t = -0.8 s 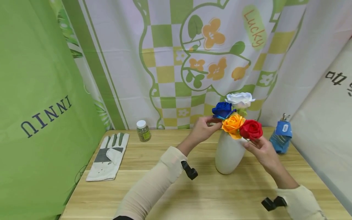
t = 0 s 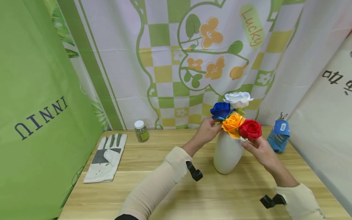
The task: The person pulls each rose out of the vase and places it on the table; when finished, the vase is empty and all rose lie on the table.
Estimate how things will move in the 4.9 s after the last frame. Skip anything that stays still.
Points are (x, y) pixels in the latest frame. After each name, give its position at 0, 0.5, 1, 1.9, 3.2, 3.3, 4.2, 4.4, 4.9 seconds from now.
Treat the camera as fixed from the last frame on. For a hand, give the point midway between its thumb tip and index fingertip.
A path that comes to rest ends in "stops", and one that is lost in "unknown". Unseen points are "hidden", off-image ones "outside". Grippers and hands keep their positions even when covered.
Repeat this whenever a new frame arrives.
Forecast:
blue rose: (221, 111) (220, 106) (219, 100) (219, 94) (231, 74) (232, 72) (239, 58) (238, 51) (232, 28)
left hand: (227, 122) (226, 118) (227, 113) (226, 107) (234, 91) (236, 89) (241, 76) (240, 70) (237, 52)

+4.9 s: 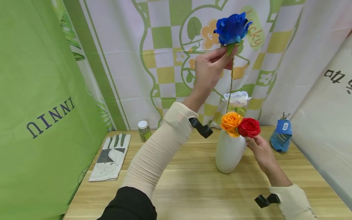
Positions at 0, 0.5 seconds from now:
blue rose: (232, 30) (223, 13)
left hand: (237, 53) (228, 38)

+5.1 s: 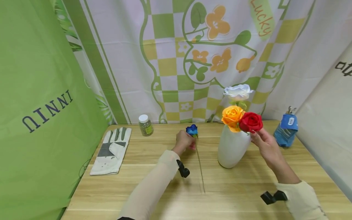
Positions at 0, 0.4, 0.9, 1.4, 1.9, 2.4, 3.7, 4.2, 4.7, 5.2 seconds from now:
left hand: (197, 140) (197, 142) (199, 143) (192, 143) (202, 116) (220, 102) (236, 106) (236, 103) (238, 100) (240, 101)

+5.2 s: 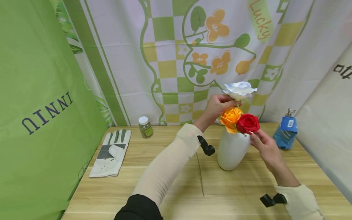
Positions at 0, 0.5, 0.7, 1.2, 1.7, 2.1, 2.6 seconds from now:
white rose: (239, 90) (244, 91) (242, 80) (247, 65) (247, 48) (253, 38) (259, 24)
left hand: (239, 103) (242, 101) (243, 95) (246, 83) (245, 69) (250, 62) (255, 52)

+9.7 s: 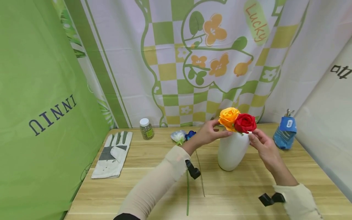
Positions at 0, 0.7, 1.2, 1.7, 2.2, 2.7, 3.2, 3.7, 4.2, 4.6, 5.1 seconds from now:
orange rose: (229, 118) (229, 117) (224, 110) (226, 106) (227, 100) (232, 87) (238, 77) (239, 61) (231, 30) (220, 38) (196, 60)
left hand: (232, 126) (234, 123) (229, 119) (230, 114) (232, 108) (236, 97) (240, 89) (240, 75) (235, 48) (225, 53) (203, 72)

